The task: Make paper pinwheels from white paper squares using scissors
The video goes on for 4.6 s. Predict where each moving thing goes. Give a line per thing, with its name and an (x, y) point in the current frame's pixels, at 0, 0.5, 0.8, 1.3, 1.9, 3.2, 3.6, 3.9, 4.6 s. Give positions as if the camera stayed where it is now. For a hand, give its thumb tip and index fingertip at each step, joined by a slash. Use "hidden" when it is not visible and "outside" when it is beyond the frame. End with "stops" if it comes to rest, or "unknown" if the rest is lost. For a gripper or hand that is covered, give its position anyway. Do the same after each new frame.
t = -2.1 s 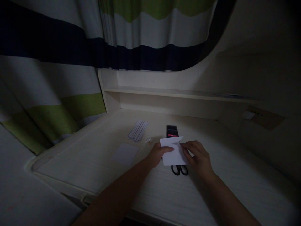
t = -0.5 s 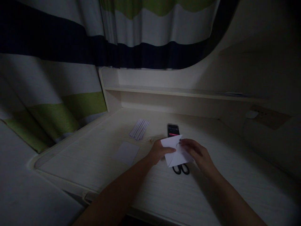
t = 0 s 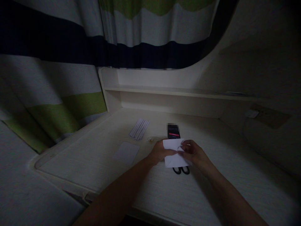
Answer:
left hand: (177, 153)/(176, 144) (177, 149)/(178, 143) (179, 151)/(179, 146) (176, 149)/(176, 146) (175, 150)/(176, 146) (176, 157)/(176, 153) stops
right hand: (178, 151)/(183, 145) (181, 147)/(187, 142) (179, 148)/(186, 144) (185, 142)/(186, 144) (180, 145)/(179, 148) (182, 154)/(175, 151) (180, 155)/(173, 151) (180, 153)/(173, 149) (182, 153)/(175, 150)

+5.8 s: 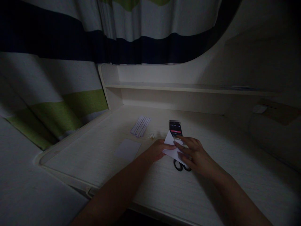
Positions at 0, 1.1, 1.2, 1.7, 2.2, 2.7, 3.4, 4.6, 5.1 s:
right hand: (181, 154)/(173, 144) (178, 154)/(173, 143) (180, 153)/(175, 141) (183, 148)/(180, 143) (184, 148)/(178, 143) (183, 149)/(177, 146) (182, 144)/(184, 142) (180, 145)/(186, 147) (179, 144)/(185, 146)

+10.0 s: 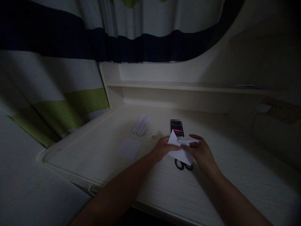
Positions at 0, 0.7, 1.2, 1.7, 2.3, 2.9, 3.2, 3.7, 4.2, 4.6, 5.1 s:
white paper pinwheel sheet: (181, 148) (180, 147) (180, 152) (180, 156) (181, 148) stops
left hand: (182, 149)/(181, 143) (181, 148)/(180, 142) (182, 154)/(179, 142) (183, 161)/(181, 145) (183, 153)/(177, 139) (181, 151)/(176, 138) (182, 153)/(177, 139) (182, 152)/(178, 139) stops
right hand: (182, 144)/(189, 135) (180, 144)/(188, 136) (186, 145)/(187, 143) (183, 158)/(182, 156) (185, 151)/(184, 148) (182, 150)/(181, 146) (182, 149)/(180, 148) (182, 150)/(180, 147) (182, 150)/(182, 151) (182, 149)/(182, 149) (183, 149)/(182, 147)

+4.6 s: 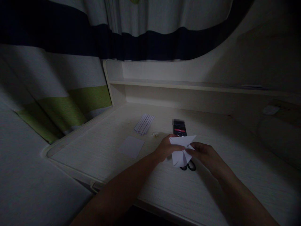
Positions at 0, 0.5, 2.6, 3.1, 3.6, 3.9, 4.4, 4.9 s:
white paper pinwheel sheet: (183, 150) (184, 149) (185, 157) (184, 154) (183, 151) (183, 149) (184, 147) (185, 148)
left hand: (185, 150)/(180, 139) (186, 150)/(181, 139) (187, 158)/(187, 148) (185, 155)/(184, 144) (185, 153)/(181, 141) (185, 150)/(180, 139) (185, 148)/(178, 136) (186, 150)/(180, 136)
right hand: (186, 148)/(186, 149) (187, 149)/(185, 147) (190, 152)/(184, 153) (189, 154)/(182, 149) (187, 151)/(182, 146) (187, 150)/(181, 144) (189, 146)/(188, 137) (188, 148)/(188, 142)

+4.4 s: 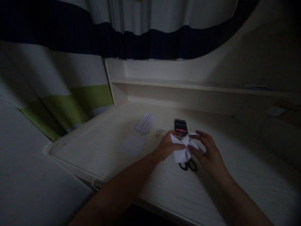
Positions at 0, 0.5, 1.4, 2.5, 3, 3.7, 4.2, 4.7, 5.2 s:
left hand: (186, 148)/(180, 136) (188, 150)/(182, 136) (188, 153)/(184, 139) (184, 149)/(186, 145) (188, 150)/(183, 140) (188, 150)/(183, 139) (187, 151)/(183, 139) (186, 149)/(181, 137) (186, 149)/(181, 137)
right hand: (191, 146)/(190, 137) (190, 148)/(190, 142) (188, 150)/(190, 148) (188, 147)/(192, 151) (188, 147)/(190, 147) (189, 145)/(192, 147) (190, 146)/(192, 146) (191, 144)/(192, 138) (191, 145)/(190, 142)

